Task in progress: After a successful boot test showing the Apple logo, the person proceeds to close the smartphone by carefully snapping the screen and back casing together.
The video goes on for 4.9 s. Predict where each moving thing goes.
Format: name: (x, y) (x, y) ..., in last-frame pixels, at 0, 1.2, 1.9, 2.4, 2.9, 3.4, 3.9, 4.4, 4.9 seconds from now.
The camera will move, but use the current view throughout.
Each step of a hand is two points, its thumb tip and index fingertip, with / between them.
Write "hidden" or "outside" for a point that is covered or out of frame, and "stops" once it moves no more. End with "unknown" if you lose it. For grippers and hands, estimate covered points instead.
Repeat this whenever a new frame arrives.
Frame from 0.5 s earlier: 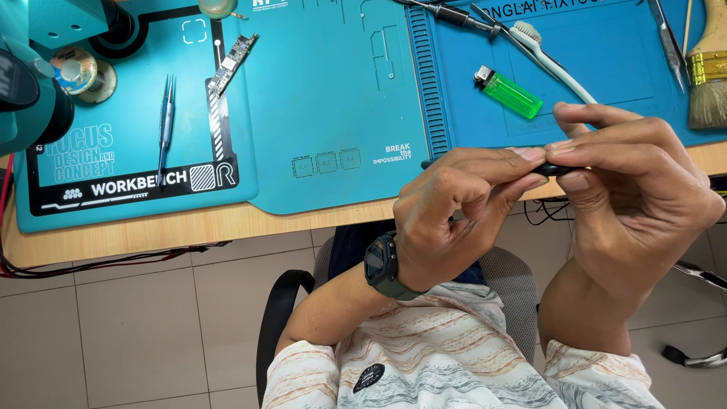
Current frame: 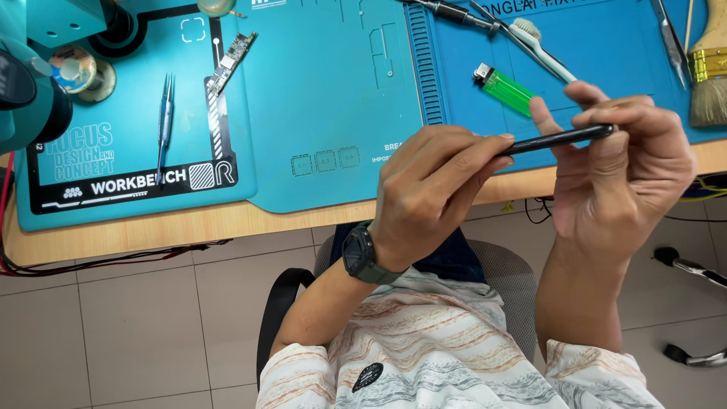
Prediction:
black smartphone: (543, 143) (479, 152) (479, 155) (478, 153) (482, 159) (495, 160) (496, 176) (492, 186) (485, 184)
left hand: (507, 169)/(511, 148) (443, 142)/(462, 155) (439, 145)/(463, 156) (458, 151)/(466, 159) (460, 153)/(468, 158) (488, 174)/(493, 160) (484, 187)/(487, 179) (499, 205)/(491, 191) (482, 203)/(475, 188)
right hand: (614, 145)/(603, 131) (501, 151)/(516, 149) (486, 152)/(509, 153) (506, 173)/(538, 140) (496, 161)/(522, 155) (515, 188)/(533, 151) (531, 185)/(519, 171) (514, 189)/(518, 187) (503, 185)/(501, 177)

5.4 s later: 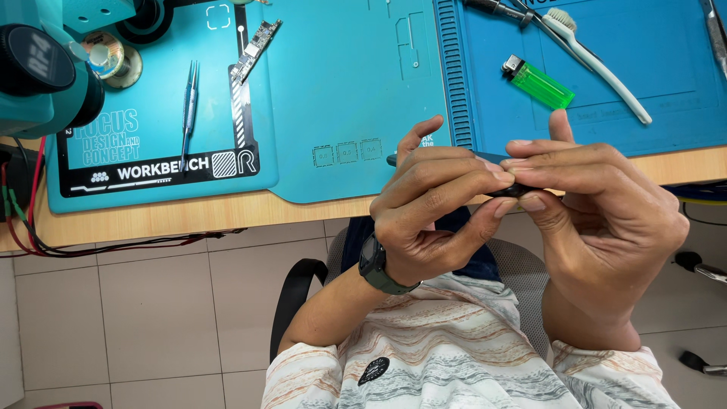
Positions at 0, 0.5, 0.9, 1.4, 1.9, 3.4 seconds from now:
black smartphone: (509, 185) (489, 170) (497, 175) (501, 171) (495, 177) (509, 167)
left hand: (506, 203)/(499, 191) (471, 194)/(465, 180) (483, 199)/(481, 186) (484, 196)/(486, 184) (484, 196)/(484, 184) (485, 188)/(494, 176)
right hand: (518, 187)/(524, 186) (515, 187)/(514, 161) (522, 177)/(521, 172) (520, 181)/(523, 161) (513, 182)/(518, 171) (505, 183)/(536, 160)

